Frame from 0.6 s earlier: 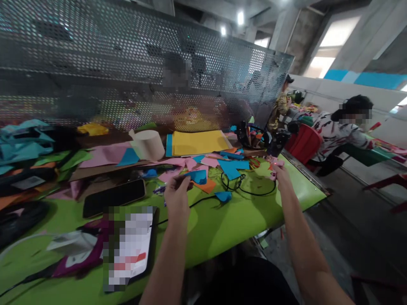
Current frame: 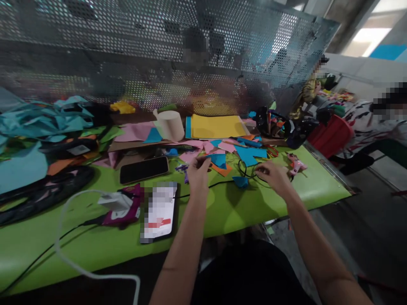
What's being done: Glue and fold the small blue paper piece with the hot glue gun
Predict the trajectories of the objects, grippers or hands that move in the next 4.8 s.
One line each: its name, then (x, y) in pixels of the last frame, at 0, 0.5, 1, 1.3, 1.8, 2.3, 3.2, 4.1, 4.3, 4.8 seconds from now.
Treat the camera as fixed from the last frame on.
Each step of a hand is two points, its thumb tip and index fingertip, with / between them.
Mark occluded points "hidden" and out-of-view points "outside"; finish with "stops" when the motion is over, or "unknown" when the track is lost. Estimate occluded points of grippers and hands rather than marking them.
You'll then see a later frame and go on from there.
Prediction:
small blue paper piece: (218, 160) (222, 163) (227, 164) stops
folded blue paper petal: (240, 181) (246, 175) (235, 167) stops
left hand: (211, 158)/(206, 159) (216, 158)/(211, 160) (221, 162)/(216, 163) (222, 163)/(217, 163) (224, 163)/(220, 162) stops
right hand: (258, 171)/(257, 171) (249, 173)/(250, 173) (234, 160)/(236, 159) (233, 161)/(235, 161) (234, 160)/(236, 162) (234, 161)/(236, 162) (234, 160)/(236, 162) (234, 160)/(240, 161) (235, 160)/(242, 159) (234, 161)/(234, 162)

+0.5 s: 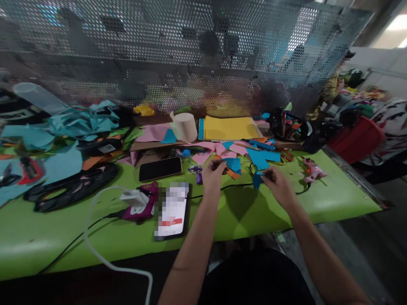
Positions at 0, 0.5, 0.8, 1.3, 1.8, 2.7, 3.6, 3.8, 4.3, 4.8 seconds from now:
small blue paper piece: (233, 165) (239, 167) (238, 167) (240, 167) (240, 167) (241, 166) (240, 167) (241, 167) stops
folded blue paper petal: (258, 179) (247, 171) (245, 171) (246, 171) (246, 170) (246, 170) (246, 171) stops
left hand: (227, 161)/(222, 163) (233, 164)/(228, 166) (234, 165)/(228, 166) (236, 166)/(231, 165) stops
right hand: (261, 177)/(262, 177) (246, 163)/(248, 162) (245, 164)/(246, 164) (246, 164)/(248, 165) (246, 164)/(248, 165) (246, 164)/(248, 165) (246, 163)/(252, 164) (247, 163)/(254, 163) (246, 164)/(246, 165) (247, 165)/(247, 166)

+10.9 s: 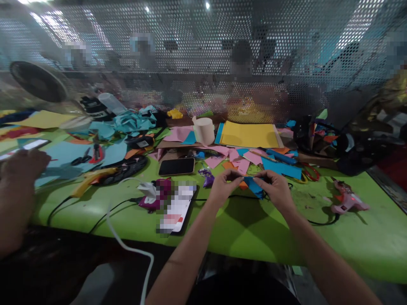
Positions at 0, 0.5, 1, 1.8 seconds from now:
folded blue paper petal: (256, 188) (254, 188) (249, 180) (257, 181)
right hand: (254, 178)/(254, 179) (252, 179)/(254, 180) (249, 185)/(251, 176) (256, 176)/(261, 178)

